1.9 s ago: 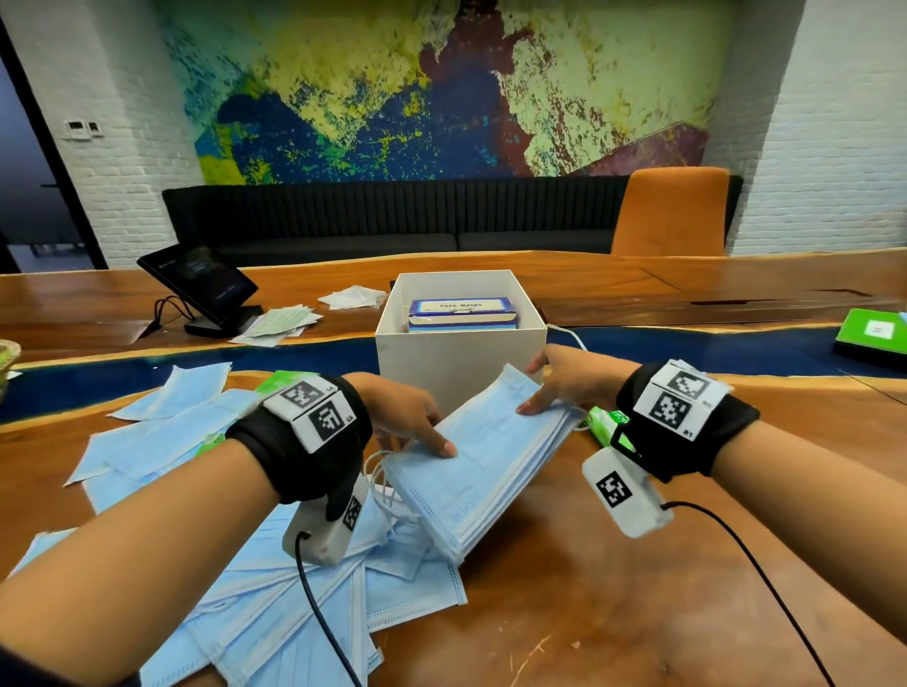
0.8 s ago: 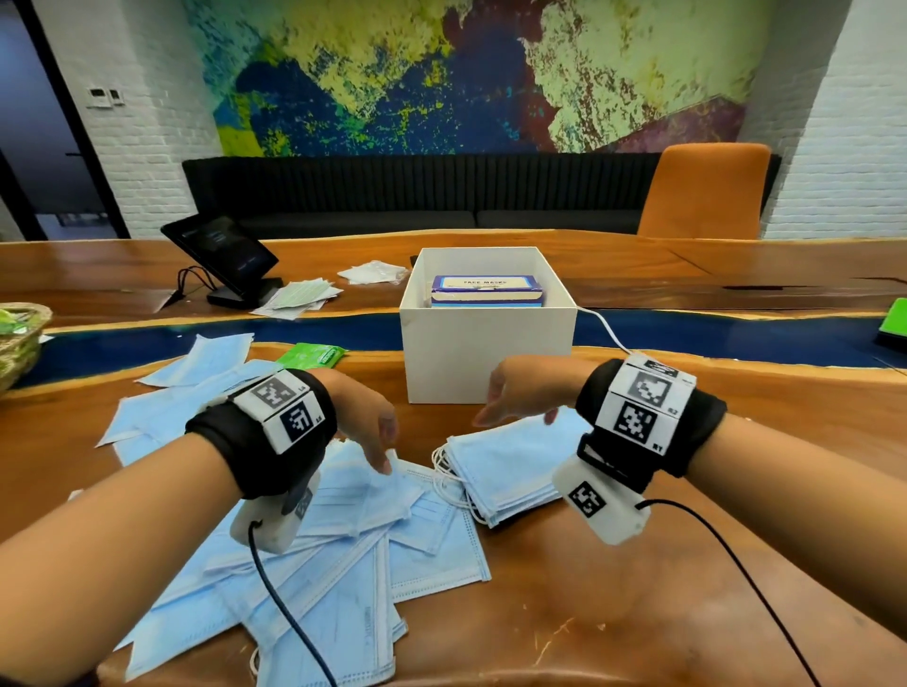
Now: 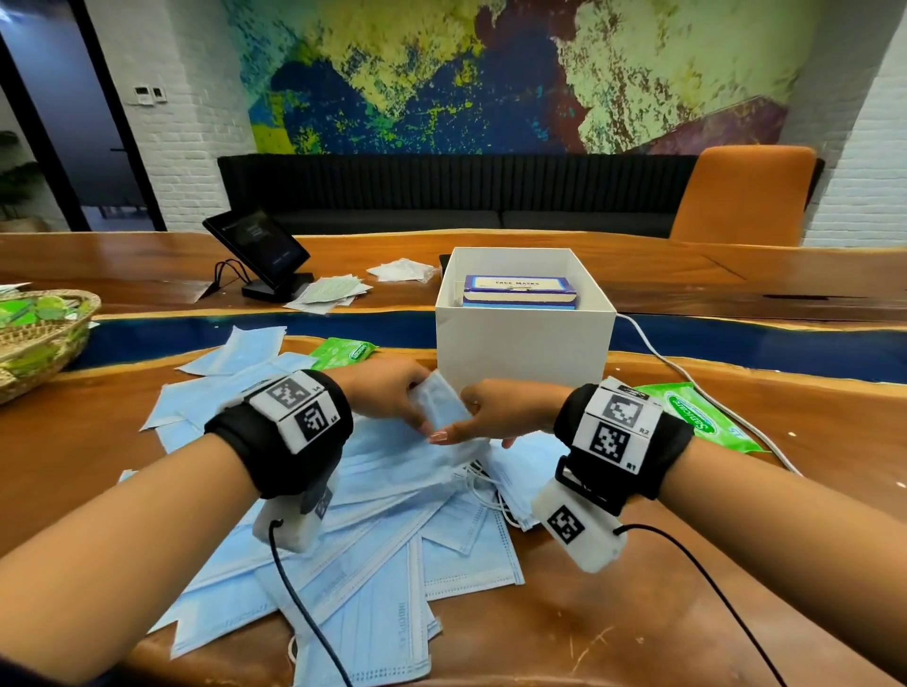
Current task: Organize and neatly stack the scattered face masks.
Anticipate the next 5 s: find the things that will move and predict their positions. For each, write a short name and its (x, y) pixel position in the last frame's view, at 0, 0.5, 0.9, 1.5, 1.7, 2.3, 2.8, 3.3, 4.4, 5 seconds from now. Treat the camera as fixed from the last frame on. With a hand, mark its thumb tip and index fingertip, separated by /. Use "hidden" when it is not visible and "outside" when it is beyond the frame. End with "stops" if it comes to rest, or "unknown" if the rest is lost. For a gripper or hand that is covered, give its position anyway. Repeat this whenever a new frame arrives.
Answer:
blue face mask: (404, 439) (442, 378) (478, 345) (480, 355) (486, 355) (488, 366) (486, 370) (513, 375) (572, 448) (566, 460)
left hand: (434, 432)/(424, 412) (448, 332)/(440, 296) (481, 328)/(449, 297) (491, 330)/(486, 309) (498, 330)/(492, 310) (497, 348)/(495, 326) (493, 350)/(491, 329) (524, 350)/(517, 332) (492, 436)/(494, 413) (464, 435)/(460, 424)
right hand: (428, 439)/(457, 437) (476, 341)/(476, 324) (502, 318)/(510, 284) (527, 322)/(549, 298) (527, 324)/(540, 307) (524, 364)/(511, 330) (546, 340)/(548, 351) (559, 338)/(555, 307) (602, 399)/(622, 393) (567, 410)/(584, 401)

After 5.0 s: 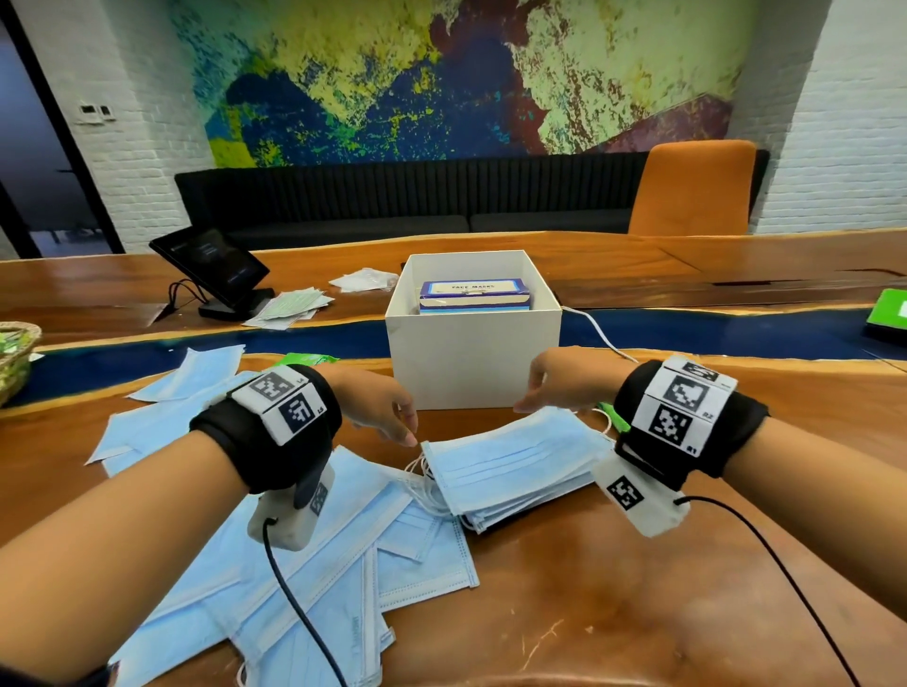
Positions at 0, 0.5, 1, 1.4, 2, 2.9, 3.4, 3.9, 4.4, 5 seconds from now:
pair of blue face masks: (319, 541) (319, 541) (319, 541) (318, 531) (316, 514) (373, 404) (399, 380) (425, 380) (447, 376) (484, 366)
left hand: (416, 440)/(414, 429) (344, 507)/(367, 458) (347, 514)/(368, 464) (365, 491)/(364, 466) (370, 461)/(354, 439) (385, 335)/(370, 306) (390, 275)/(375, 281) (412, 297)/(403, 318) (444, 321)/(446, 295) (418, 310)/(407, 333)
right hand: (513, 407)/(531, 397) (399, 505)/(381, 491) (384, 505)/(399, 484) (380, 500)/(396, 482) (387, 500)/(409, 483) (389, 357)/(431, 336) (393, 357)/(427, 338) (419, 350)/(419, 353) (446, 348)/(442, 347) (488, 349)/(492, 351)

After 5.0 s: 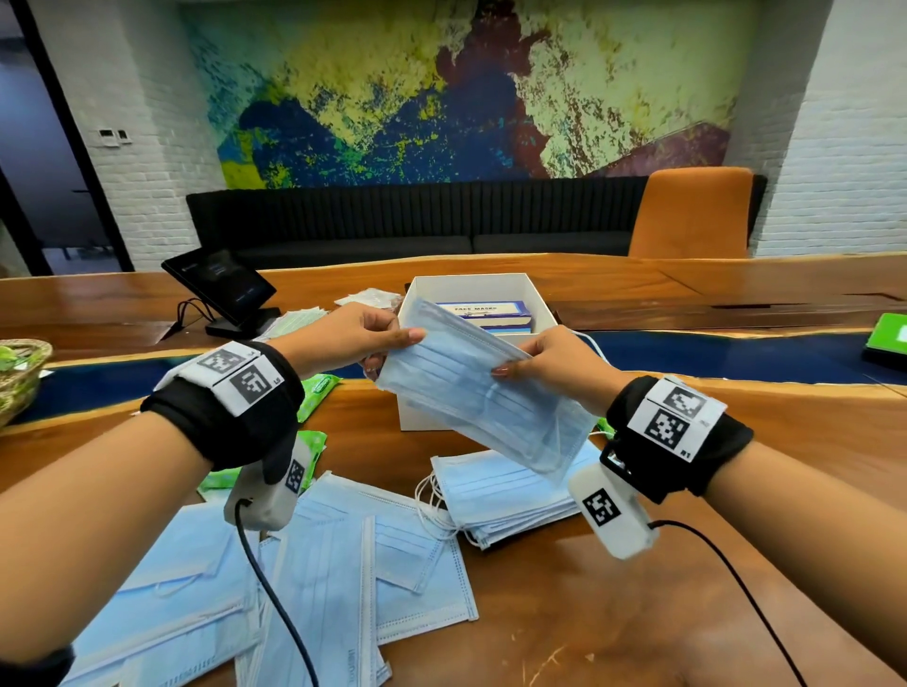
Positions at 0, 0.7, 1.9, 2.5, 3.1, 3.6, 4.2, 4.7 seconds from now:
pair of blue face masks: (485, 388) (507, 397) (504, 393) (504, 376) (512, 405) (520, 401) (540, 450) (536, 466)
left hand: (421, 332)/(410, 355) (456, 362)/(462, 353) (455, 369)/(437, 332) (452, 375)/(448, 355) (482, 369)/(471, 351) (465, 372)/(465, 352) (433, 415)/(435, 418) (434, 445)/(408, 468)
right hand: (489, 371)/(493, 372) (499, 373)/(502, 377) (506, 375)/(509, 365) (495, 354)/(495, 350) (475, 363)/(490, 380) (539, 379)/(535, 371) (563, 425)/(556, 425) (550, 431)/(577, 450)

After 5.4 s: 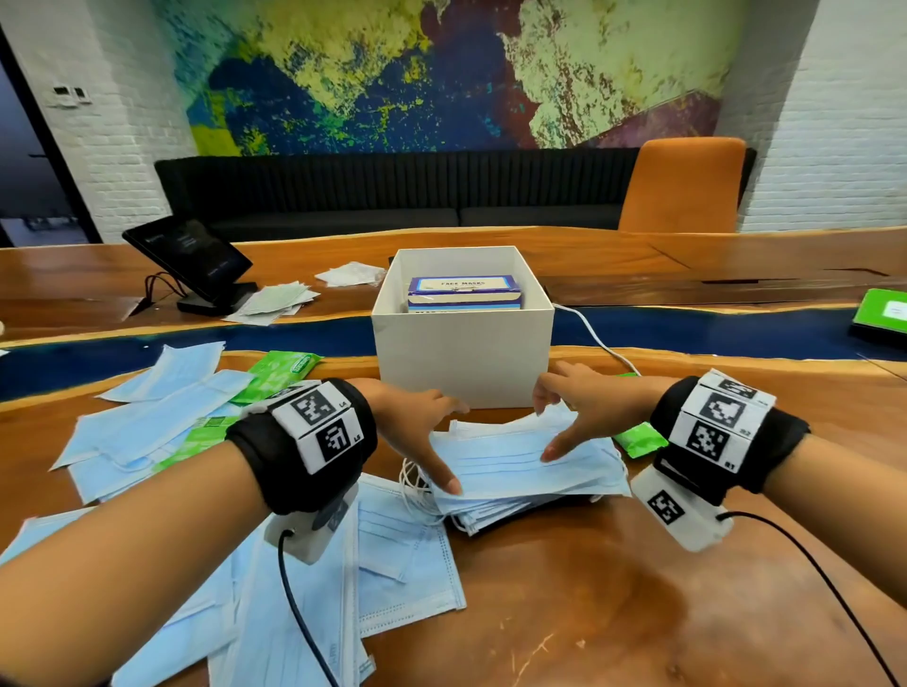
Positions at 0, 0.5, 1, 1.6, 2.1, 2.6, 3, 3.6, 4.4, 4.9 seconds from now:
stack of blue face masks: (522, 482) (525, 476) (512, 472) (495, 475) (503, 477) (503, 477) (503, 477) (474, 475) (485, 465) (485, 465)
pair of blue face masks: (524, 456) (524, 459) (509, 457) (490, 461) (478, 452) (468, 437) (469, 416) (453, 458) (466, 452) (466, 452)
left hand: (461, 489)/(467, 408) (464, 518)/(484, 417) (484, 423)/(470, 428) (435, 418)/(448, 425) (428, 426)/(432, 427) (413, 441)/(416, 449) (428, 423)/(431, 438) (373, 492)/(371, 460) (327, 529)/(329, 492) (330, 526)/(338, 490)
right hand: (535, 456)/(529, 412) (565, 510)/(538, 465) (556, 500)/(555, 476) (542, 500)/(514, 454) (522, 446)/(519, 445) (523, 431)/(512, 436) (519, 394)/(504, 391) (478, 471)/(461, 451) (435, 506)/(419, 468) (436, 510)/(420, 471)

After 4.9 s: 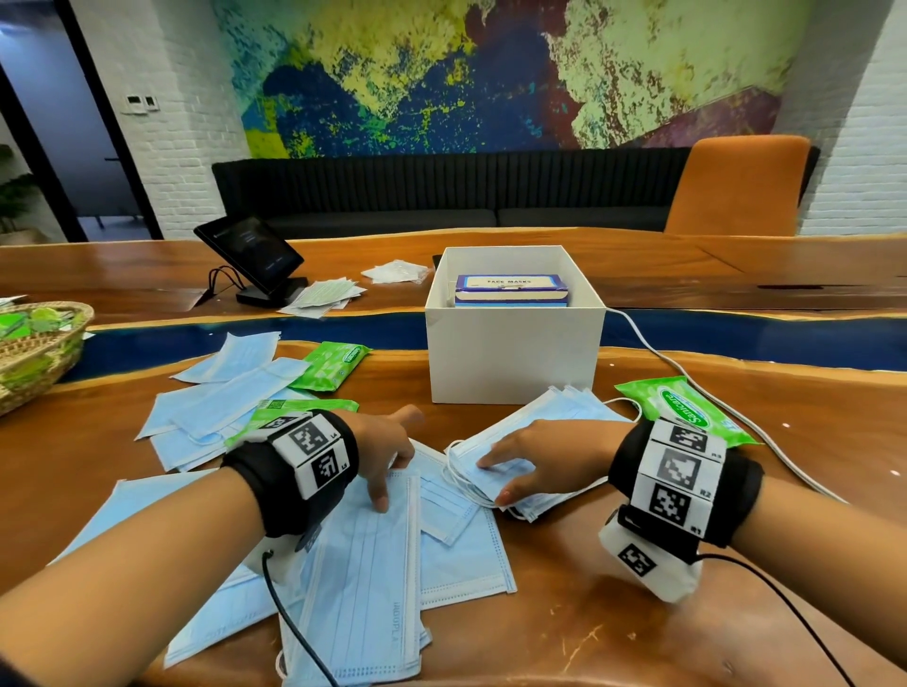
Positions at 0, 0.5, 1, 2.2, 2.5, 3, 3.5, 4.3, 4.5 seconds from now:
blue face mask: (363, 578) (362, 572) (413, 459) (472, 459) (475, 456) (477, 471) (517, 362) (548, 423) (548, 424)
blue face mask: (442, 499) (443, 501) (462, 388) (551, 417) (555, 429) (554, 432) (516, 458) hidden hidden
left hand: (386, 505)/(392, 473) (400, 503)/(392, 470) (418, 386)/(401, 364) (481, 396)/(484, 395) (485, 394)/(485, 396) (483, 394)/(485, 398) (488, 296)/(498, 296) (481, 412)/(485, 416) (474, 416)/(482, 413)
right hand: (488, 496)/(471, 459) (489, 495)/(472, 459) (483, 474)/(475, 448) (580, 400)/(552, 351) (578, 399)/(567, 374) (567, 400)/(568, 379) (551, 415)/(538, 395) (573, 397)/(584, 380) (574, 398)/(583, 381)

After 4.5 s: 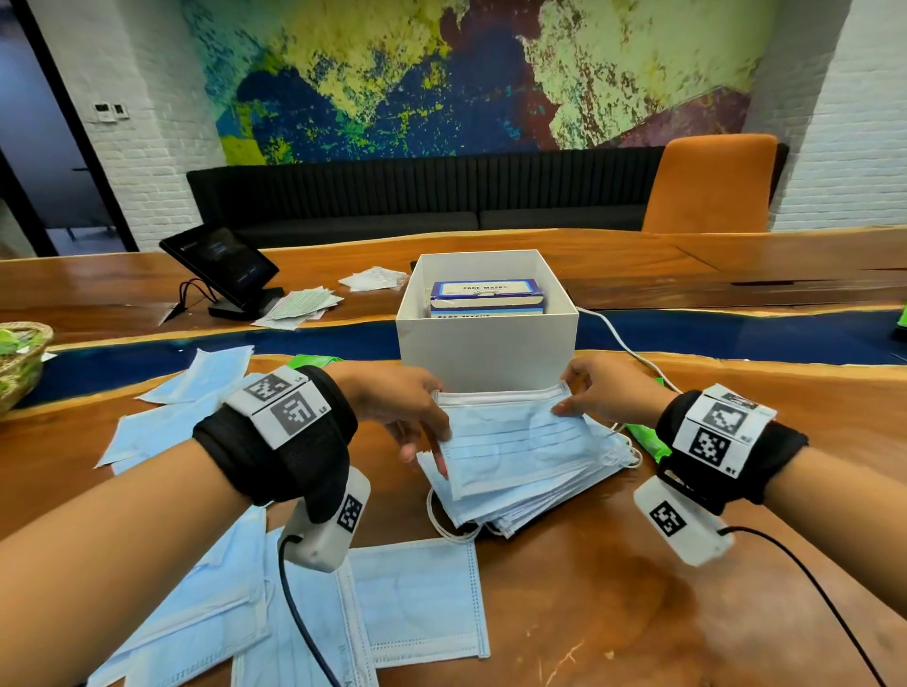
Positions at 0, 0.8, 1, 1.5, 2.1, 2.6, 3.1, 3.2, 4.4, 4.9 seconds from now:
stack of blue face masks: (536, 492) (536, 492) (536, 492) (536, 492) (536, 492) (523, 491) (527, 482) (527, 480) (533, 471) (531, 445)
blue face mask: (517, 441) (529, 455) (535, 466) (529, 456) (514, 448) (502, 465) (500, 463) (502, 461) (527, 456) (527, 433)
left hand: (445, 432)/(455, 428) (458, 429)/(432, 454) (449, 436)/(436, 462) (437, 415)/(430, 449) (419, 429)/(421, 453) (433, 457)/(419, 476) (430, 512)/(443, 438) (428, 510)/(451, 438) (431, 510)/(450, 426) (313, 571)/(333, 506)
right hand: (550, 408)/(559, 389) (562, 398)/(571, 390) (562, 401)/(569, 393) (555, 404)/(562, 397) (555, 398)/(560, 389) (522, 468)/(514, 421) (528, 484)/(497, 439) (531, 478)/(502, 437) (540, 408)/(556, 394) (392, 530)/(406, 501)

